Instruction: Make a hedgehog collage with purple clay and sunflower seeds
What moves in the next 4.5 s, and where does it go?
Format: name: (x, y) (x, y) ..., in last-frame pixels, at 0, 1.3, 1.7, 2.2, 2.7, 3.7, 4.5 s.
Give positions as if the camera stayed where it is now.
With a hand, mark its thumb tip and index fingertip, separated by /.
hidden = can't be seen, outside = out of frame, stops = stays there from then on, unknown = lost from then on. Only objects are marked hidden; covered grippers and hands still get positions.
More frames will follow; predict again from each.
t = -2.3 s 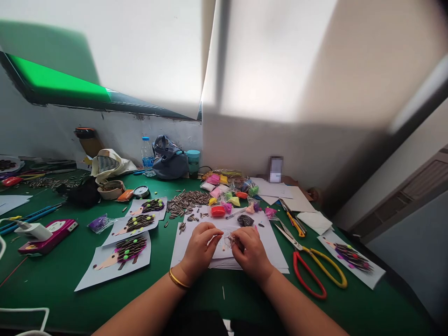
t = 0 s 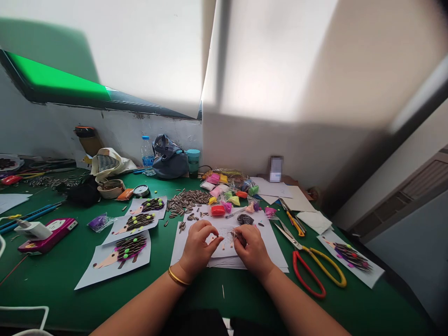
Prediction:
left hand: (221, 236)/(218, 237) (206, 230)/(208, 230) (205, 229)/(202, 237) (206, 239)/(204, 242) (204, 241)/(205, 241) (199, 246)/(204, 245) (199, 245)/(207, 245)

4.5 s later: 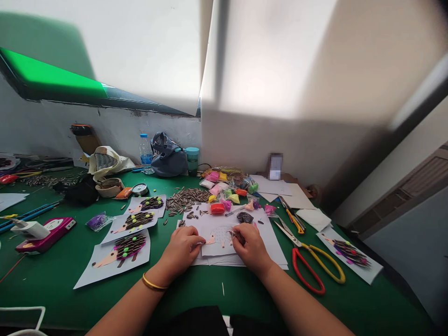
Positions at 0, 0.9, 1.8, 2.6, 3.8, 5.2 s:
bag of red clay: (217, 208) (217, 208) (217, 208) (211, 204) (235, 256) (236, 260)
thin white pen-like tool: (234, 234) (243, 222) (235, 211) stops
left hand: (198, 243)/(206, 243) (196, 241)/(205, 234) (201, 227)/(203, 225) (209, 199)/(209, 207) (231, 256)/(226, 262) (229, 259)/(234, 259)
right hand: (236, 237)/(234, 238) (247, 227)/(244, 225) (259, 223)/(252, 210) (253, 224)/(247, 214) (228, 266)/(229, 245) (229, 271)/(229, 252)

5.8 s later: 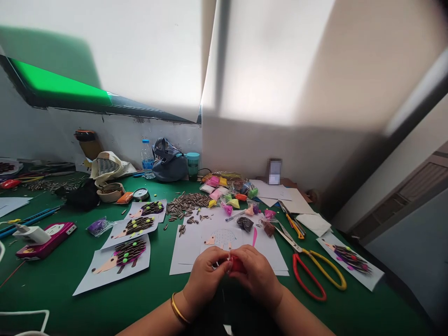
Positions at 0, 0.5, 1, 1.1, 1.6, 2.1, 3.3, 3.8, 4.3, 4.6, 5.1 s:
bag of red clay: (237, 264) (236, 264) (236, 264) (236, 263) (241, 257) (218, 216) (222, 214) stops
small piece of red clay: hidden hidden hidden hidden (223, 252) (207, 223) (221, 248) (217, 252) (213, 244) (212, 238) hidden
left hand: (230, 262)/(234, 261) (229, 258)/(229, 266) (226, 254)/(224, 265) (227, 256)/(224, 265) (222, 248)/(220, 257) (206, 212)/(208, 224) (220, 248)/(218, 249) (217, 254)/(217, 247) (210, 244)/(214, 245) (209, 242)/(214, 235) (210, 257)/(224, 248)
right hand: (229, 274)/(229, 255) (229, 274)/(229, 254) (229, 272)/(228, 254) (230, 270)/(229, 253) (237, 261)/(235, 243) (221, 219)/(215, 214) (242, 247)/(239, 246) stops

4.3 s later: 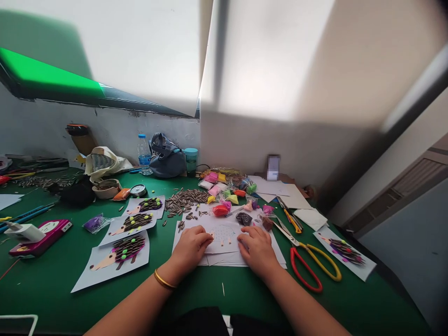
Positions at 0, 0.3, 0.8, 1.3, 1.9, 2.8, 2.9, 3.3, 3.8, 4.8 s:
left hand: (209, 239)/(213, 241) (208, 238)/(213, 231) (209, 252)/(223, 243) (210, 255)/(224, 247) (211, 253)/(223, 243) (210, 250)/(213, 225) stops
right hand: (242, 241)/(239, 241) (241, 242)/(238, 241) (242, 242)/(238, 241) (243, 239)/(239, 234) (233, 248)/(224, 245) (227, 256)/(219, 251) (227, 256)/(218, 248) (227, 257)/(217, 251) (230, 253)/(220, 249) (231, 252)/(221, 248)

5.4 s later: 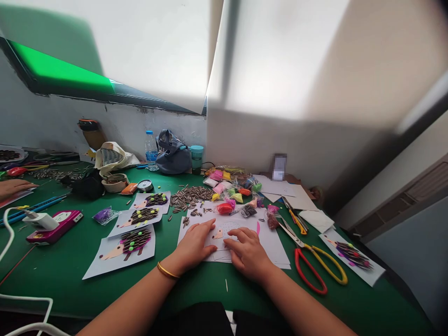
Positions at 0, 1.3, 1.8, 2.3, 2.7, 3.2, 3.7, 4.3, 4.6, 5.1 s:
right hand: (234, 251)/(224, 243) (237, 251)/(227, 247) (233, 253)/(224, 248) (235, 250)/(226, 246) (233, 252)/(224, 249) (237, 248)/(227, 242) (234, 253)/(223, 242) (234, 246)/(226, 244) (232, 241)/(228, 241) (225, 246)/(224, 247)

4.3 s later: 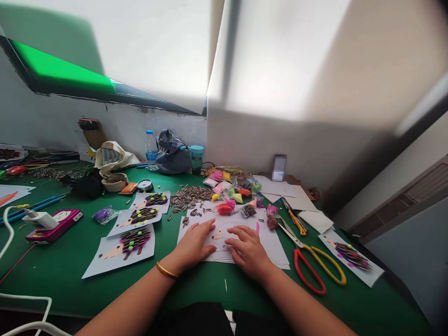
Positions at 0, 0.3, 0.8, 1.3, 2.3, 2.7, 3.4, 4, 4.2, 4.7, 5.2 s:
left hand: (213, 248)/(216, 220) (208, 247)/(217, 220) (208, 247)/(218, 221) (208, 248)/(218, 221) (210, 258)/(217, 258) (208, 252)/(207, 259) (215, 261)/(219, 258) stops
right hand: (233, 246)/(225, 244) (231, 241)/(228, 241) (224, 247)/(224, 248) (223, 245)/(225, 249) (232, 255)/(224, 250) (232, 254)/(224, 252) (230, 252)/(222, 247) (227, 238)/(216, 237) stops

